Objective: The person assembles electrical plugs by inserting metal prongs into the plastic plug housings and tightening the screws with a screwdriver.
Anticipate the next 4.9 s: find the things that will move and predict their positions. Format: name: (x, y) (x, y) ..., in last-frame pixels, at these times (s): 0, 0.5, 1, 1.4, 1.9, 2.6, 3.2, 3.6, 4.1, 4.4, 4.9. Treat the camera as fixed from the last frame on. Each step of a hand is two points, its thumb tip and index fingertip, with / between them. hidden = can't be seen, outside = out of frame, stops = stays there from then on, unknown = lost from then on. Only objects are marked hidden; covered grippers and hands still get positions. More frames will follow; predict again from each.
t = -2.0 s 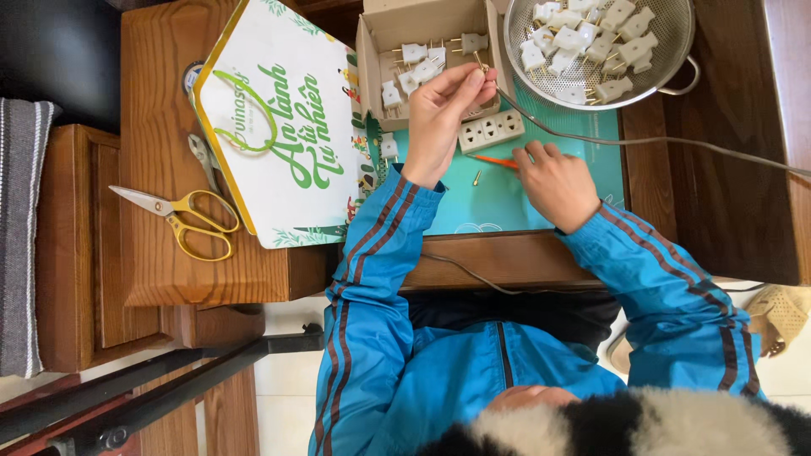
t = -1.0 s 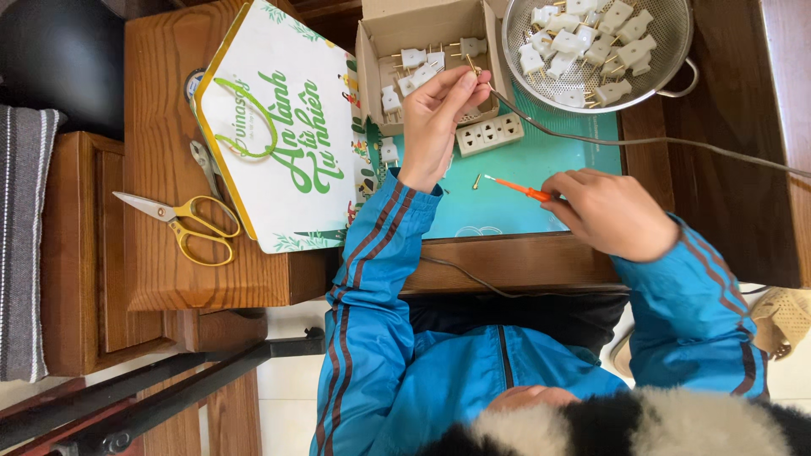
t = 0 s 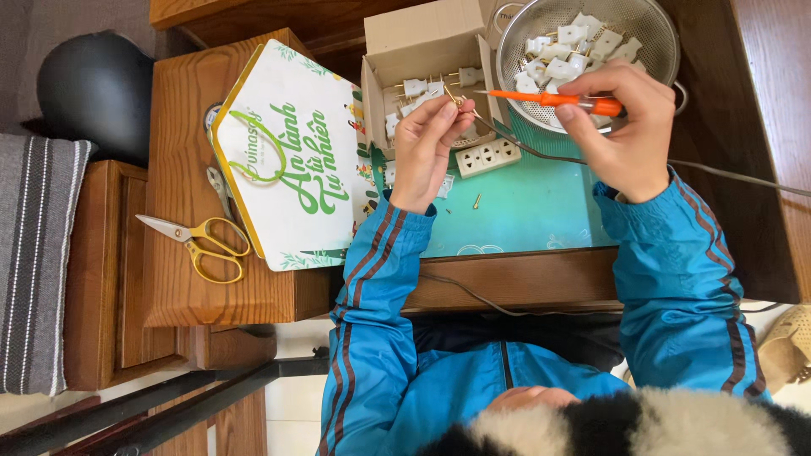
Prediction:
brass plug prong: (450, 95) (453, 97) (455, 98) (456, 97) (471, 103) stops
left hand: (452, 112)/(458, 98) (453, 112)/(460, 98) (453, 113)/(460, 98) (454, 113)/(461, 98) (469, 116)/(473, 102) stops
right hand: (559, 99)/(565, 90) (550, 106)/(555, 101) (546, 107)/(550, 100) (546, 107)/(550, 99) (559, 110)/(565, 101) (550, 113)/(566, 102) (561, 104)/(577, 96) (555, 115)/(574, 95) (549, 117)/(561, 104) (548, 117)/(565, 99) (544, 122)/(564, 96)

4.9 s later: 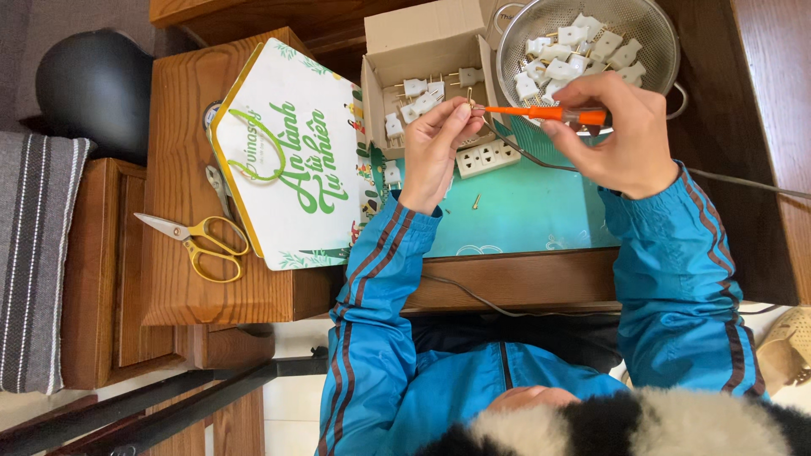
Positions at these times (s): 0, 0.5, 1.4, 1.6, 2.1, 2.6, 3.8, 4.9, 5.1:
orange screwdriver: (547, 113) (543, 117) (545, 118) (546, 119) (542, 111) (544, 117) (539, 117) (498, 105) (499, 105)
grey electrical cable: (540, 162) (539, 162) (540, 161) (540, 162) (539, 161) (540, 163) (539, 162) (502, 133) (503, 133)
right hand: (543, 123)/(564, 97) (539, 129)/(562, 111) (541, 129)/(548, 111) (540, 130)/(550, 114) (546, 118)/(551, 102) (545, 119)/(555, 108) (536, 121)/(544, 113) (507, 114)/(503, 101) (506, 115)/(503, 102)

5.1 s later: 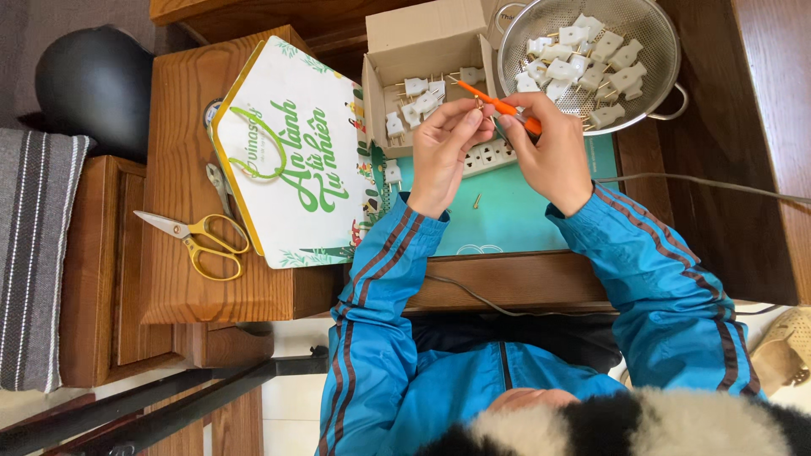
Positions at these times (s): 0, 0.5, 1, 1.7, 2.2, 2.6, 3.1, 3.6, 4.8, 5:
orange screwdriver: (501, 105) (503, 104) (507, 102) (507, 101) (506, 101) (503, 104) (506, 99) (555, 85) (544, 114) (547, 115)
brass plug prong: (479, 104) (476, 103) (476, 109) (468, 104) (468, 106) (467, 107) (467, 106) (447, 95) (471, 103) (472, 103)
grey electrical cable: (504, 133) (507, 134) (510, 132) (509, 130) (508, 129) (507, 133) (507, 133) (537, 154) (540, 169) (541, 169)
left hand: (476, 115)/(478, 101) (475, 114)/(481, 98) (472, 111)/(477, 101) (474, 110)/(479, 98) (474, 112)/(479, 101) (474, 111)/(481, 100) (473, 114)/(481, 103) (451, 105)/(461, 96) (475, 114)/(482, 103) (475, 113)/(482, 103)
right hand: (508, 115)/(504, 102) (512, 111)/(508, 100) (514, 111)/(513, 98) (514, 111)/(514, 97) (512, 113)/(513, 98) (509, 115)/(507, 100) (516, 112)/(511, 97) (558, 91)/(567, 79) (545, 120)/(551, 104) (547, 125)/(554, 107)

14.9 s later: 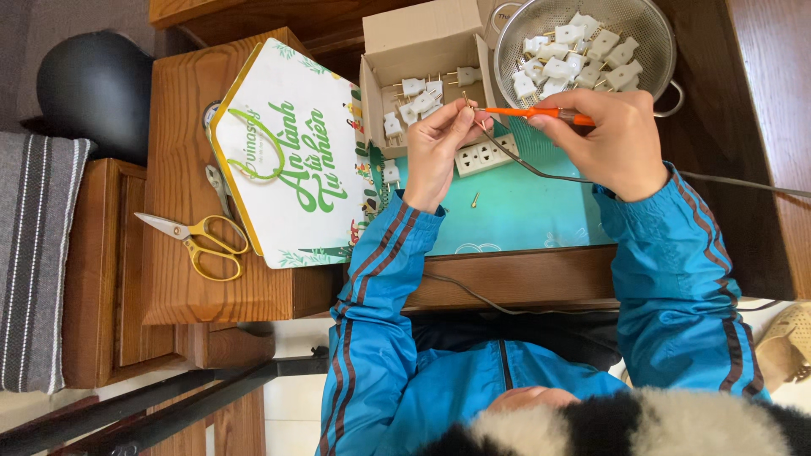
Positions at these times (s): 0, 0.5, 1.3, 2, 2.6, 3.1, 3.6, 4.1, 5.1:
orange screwdriver: (540, 114) (540, 114) (540, 112) (536, 107) (537, 105) (537, 105) (548, 80) (527, 91) (506, 111)
brass plug prong: (468, 100) (467, 100) (467, 99) (461, 94) (461, 93) (458, 95) (438, 91) (397, 86) (405, 91)
grey electrical cable: (535, 171) (535, 171) (535, 170) (535, 165) (535, 165) (535, 163) (530, 150) (500, 131) (507, 132)
left hand: (470, 115)/(477, 103) (470, 114)/(475, 102) (470, 114)/(475, 101) (466, 108)/(471, 95) (466, 109)/(473, 97) (469, 109)/(471, 98) (447, 103)/(451, 90) (406, 94)/(412, 86) (424, 97)/(429, 86)
right hand: (535, 117)/(544, 106) (535, 118)/(543, 108) (535, 115)/(543, 106) (532, 115)/(540, 99) (534, 112)/(540, 98) (533, 113)/(541, 96) (553, 90)/(550, 64) (537, 117)/(516, 105) (508, 139)/(502, 128)

